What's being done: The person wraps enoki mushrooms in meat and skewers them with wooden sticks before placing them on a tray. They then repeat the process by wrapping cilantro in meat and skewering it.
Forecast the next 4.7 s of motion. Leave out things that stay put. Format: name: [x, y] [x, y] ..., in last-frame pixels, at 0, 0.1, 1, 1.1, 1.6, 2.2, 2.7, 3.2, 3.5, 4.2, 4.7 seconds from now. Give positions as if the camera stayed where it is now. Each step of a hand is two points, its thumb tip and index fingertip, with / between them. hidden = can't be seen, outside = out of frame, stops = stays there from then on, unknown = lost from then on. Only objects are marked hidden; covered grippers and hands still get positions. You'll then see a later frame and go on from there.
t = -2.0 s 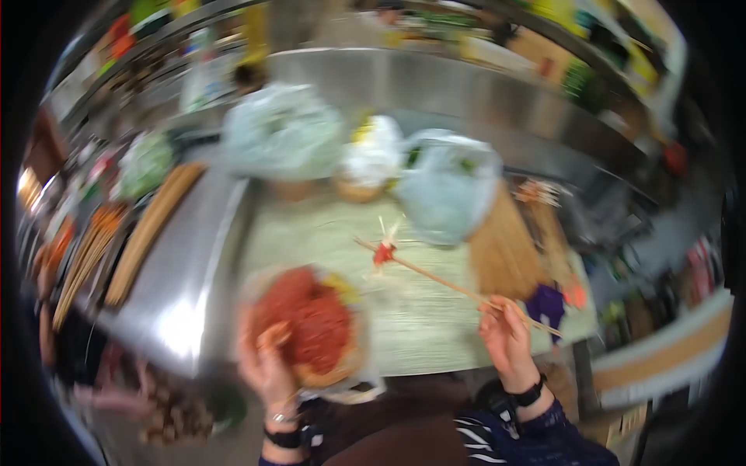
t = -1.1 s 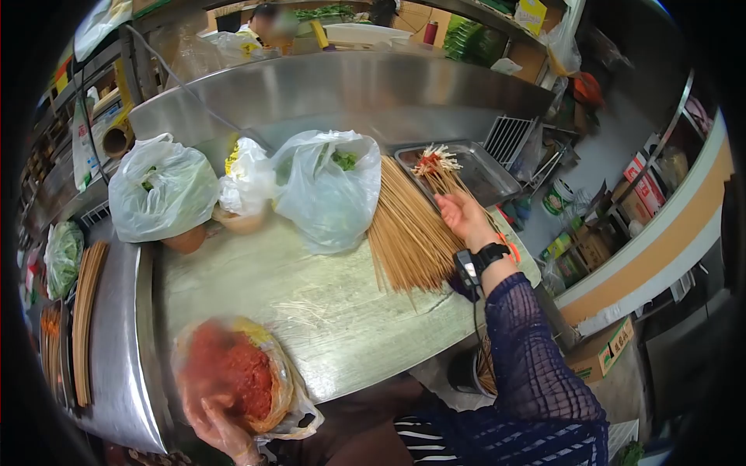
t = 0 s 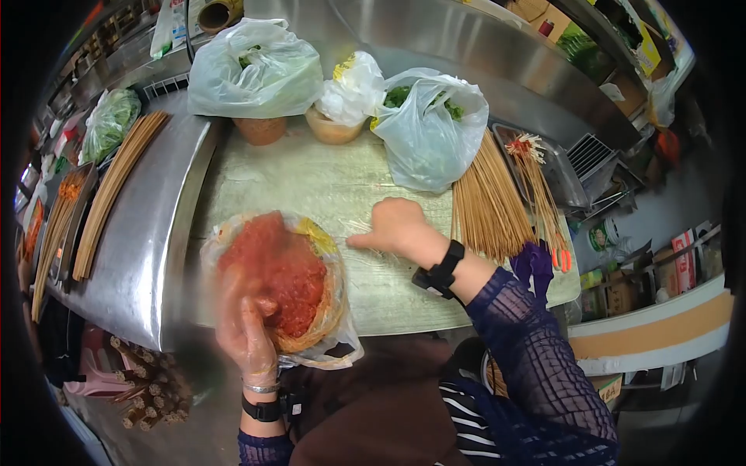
small bunch of enoki mushrooms: [359, 227] [359, 227] [361, 240] [361, 242] [362, 249] [359, 253] [386, 248] [350, 290] [332, 306] [318, 294] [320, 290]
left hand: [247, 300]/[239, 276] [247, 300]/[239, 276] [252, 300]/[244, 280] [251, 301]/[243, 281] [251, 299]/[247, 282] [254, 304]/[251, 285] [257, 303]/[257, 286] [319, 302]/[313, 276] [335, 309]/[330, 290] [292, 299]/[291, 289] [300, 293]/[291, 280]
right hand: [359, 239]/[387, 227] [358, 241]/[382, 229] [355, 267]/[369, 254] [367, 255]/[372, 252] [373, 255]/[377, 240] [376, 245]/[375, 247] [400, 250]/[400, 244] [373, 283]/[366, 276] [351, 309]/[345, 302] [322, 321]/[308, 248] [322, 298]/[323, 287]

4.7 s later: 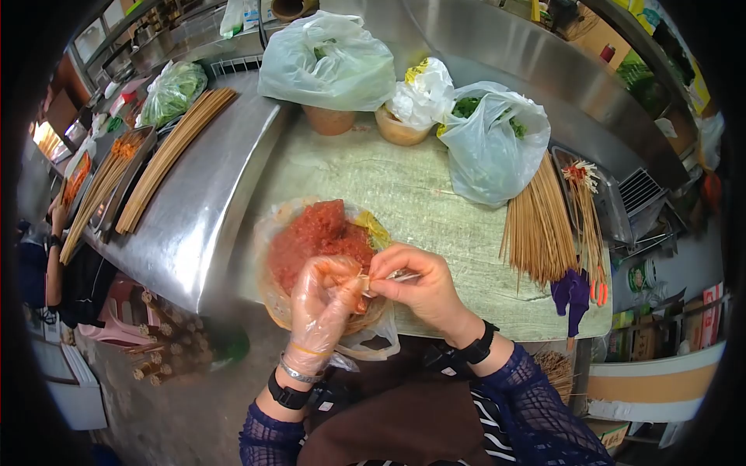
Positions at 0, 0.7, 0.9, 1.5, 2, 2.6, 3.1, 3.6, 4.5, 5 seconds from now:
small bunch of enoki mushrooms: [375, 281] [421, 280] [419, 281] [416, 286] [370, 294] [370, 277] [334, 264] [322, 263] [352, 268] [355, 270]
slice of red meat: hidden hidden [285, 244] [298, 258] [328, 280] [348, 293] [322, 274] [310, 272] [333, 272] [337, 275]
left hand: [356, 280]/[349, 267] [301, 271]/[299, 254] [299, 255]/[295, 246] [291, 255]/[295, 246] [313, 268]/[324, 264] [336, 284]/[333, 270] [314, 273]/[315, 262] [305, 273]/[302, 257] [329, 283]/[327, 268] [332, 285]/[328, 270]
right hand: [376, 289]/[378, 278] [430, 280]/[432, 275] [427, 282]/[429, 277] [423, 287]/[426, 282] [390, 297]/[393, 290] [404, 289]/[403, 262] [590, 310]/[599, 300] [579, 309]/[585, 303] [557, 214]/[562, 213] [559, 213]/[560, 223]

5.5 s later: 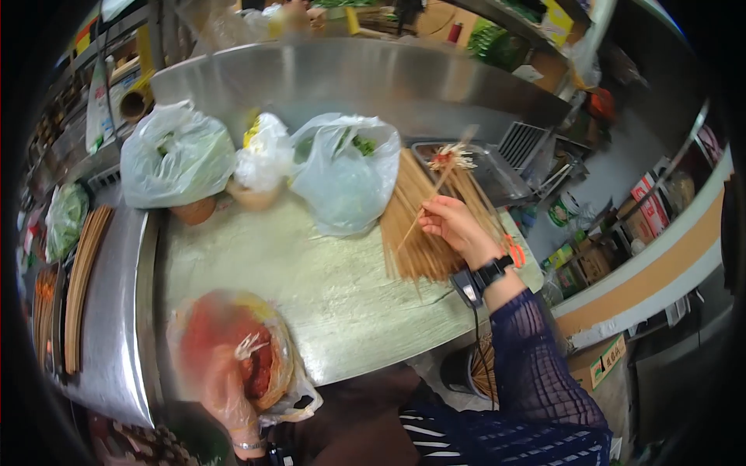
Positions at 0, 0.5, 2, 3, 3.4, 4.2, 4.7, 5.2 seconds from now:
small bunch of enoki mushrooms: [247, 347] [208, 339] [222, 352] [196, 339] [208, 339] [176, 341] [166, 350] [180, 347]
slice of red meat: [237, 359] [206, 355] [221, 365] [201, 355] [209, 353] [181, 357] [170, 367] [181, 365]
pair of wooden skewers: [435, 192] [300, 316] [319, 309] [310, 408] [299, 414] [276, 386] [260, 384] [264, 377]
left hand: [232, 368]/[226, 356] [200, 365]/[194, 346] [212, 375]/[213, 353] [199, 366]/[194, 348] [210, 365]/[203, 347] [183, 363]/[171, 346] [173, 369]/[141, 352] [188, 368]/[150, 350]
right hand: [427, 203]/[425, 207] [275, 346]/[268, 344] [283, 310]/[270, 323] [258, 393]/[247, 387] [256, 400]/[247, 394] [310, 386]/[299, 379] [319, 381]/[315, 375] [337, 370]/[333, 364]

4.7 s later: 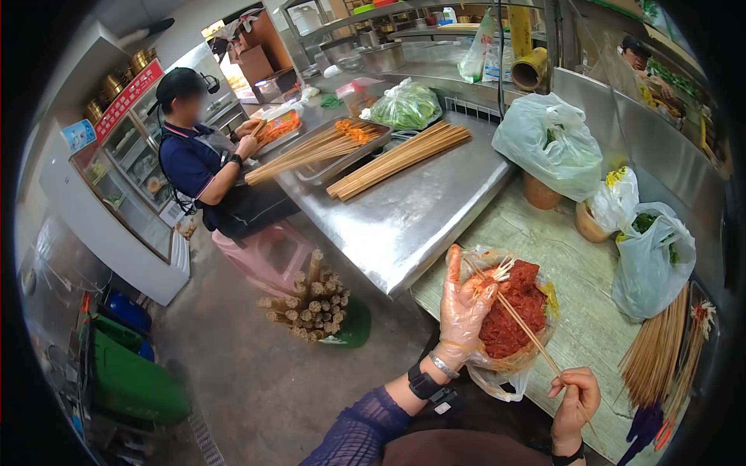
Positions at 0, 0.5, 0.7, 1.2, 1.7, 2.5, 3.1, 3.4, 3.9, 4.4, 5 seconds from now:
small bunch of enoki mushrooms: [502, 271] [510, 279] [612, 291] hidden [713, 313] hidden hidden hidden hidden hidden hidden
slice of red meat: [492, 283] [495, 289] [481, 284] hidden [707, 310] hidden hidden hidden hidden hidden hidden
pair of wooden skewers: [543, 352] [544, 350] [545, 342] hidden [693, 365] hidden hidden hidden hidden hidden hidden
left hand: [496, 287]/[468, 252] [504, 297]/[473, 257] [484, 290]/[453, 260] [520, 316]/[496, 272] [515, 309]/[489, 270] [495, 315]/[501, 296] [507, 310]/[495, 275] [502, 310]/[495, 276] [509, 315]/[497, 280] [508, 313]/[506, 290] [532, 318]/[521, 289]
right hand: [572, 383]/[566, 378] [580, 387]/[577, 383] [609, 392]/[596, 385] unknown

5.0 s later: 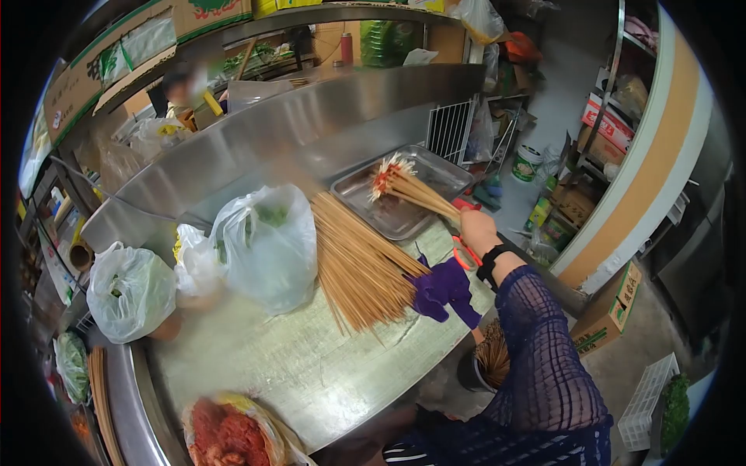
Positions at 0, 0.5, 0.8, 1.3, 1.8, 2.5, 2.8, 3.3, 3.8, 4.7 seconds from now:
bundle of meat and enoki skewers: [422, 195] [440, 184] [431, 191] stops
translucent plastic bag of cilantro: [267, 247] [267, 247] [267, 247] [267, 247] [267, 247] [267, 247] [267, 247] [250, 257] [247, 267] [255, 260]
right hand: [467, 220]/[468, 217] [472, 207]/[476, 202] [424, 215]/[427, 197] [367, 248]/[362, 231] [356, 251]/[360, 229] [235, 414]/[235, 407] [218, 363]/[217, 345] [239, 275]/[248, 272] [284, 349]/[286, 334] [240, 242]/[244, 242]

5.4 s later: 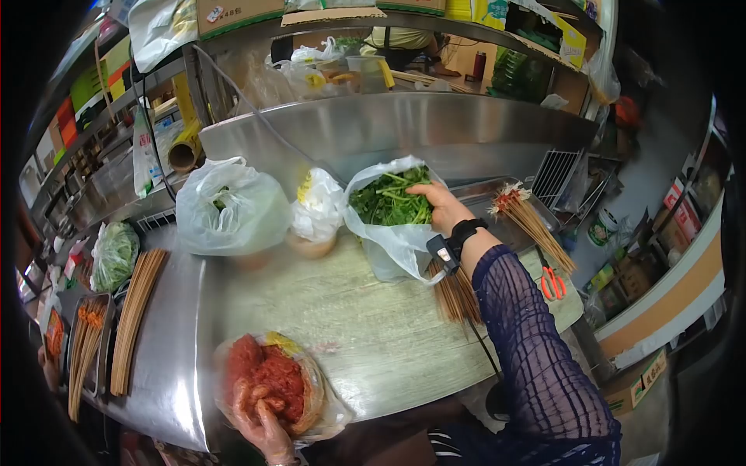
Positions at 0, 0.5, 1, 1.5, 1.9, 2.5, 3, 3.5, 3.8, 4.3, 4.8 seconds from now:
translucent plastic bag of cilantro: [393, 214] [391, 224] [399, 215] [392, 222] [395, 224] [377, 260] [377, 260] [377, 260] [388, 249] [380, 244] [380, 244]
bunch of green cilantro: [390, 199] [386, 210] [397, 206] [390, 214] [398, 210] [439, 287] [466, 342] [355, 355] [355, 355] [355, 355] [342, 327]
left hand: [261, 403]/[241, 385] [262, 402]/[244, 384] [260, 406]/[244, 388] [263, 404]/[249, 387] [263, 403]/[250, 387] [263, 403]/[253, 388] [264, 403]/[258, 390] stops
right hand: [407, 190]/[405, 183] [383, 232]/[407, 208] [402, 220]/[405, 204] [394, 218]/[385, 202] [407, 186]/[392, 190] [449, 275]/[422, 280] [480, 392]/[464, 384] [385, 350]/[370, 317] [394, 285]/[380, 267] [381, 319]/[380, 314] [382, 359]/[355, 347]

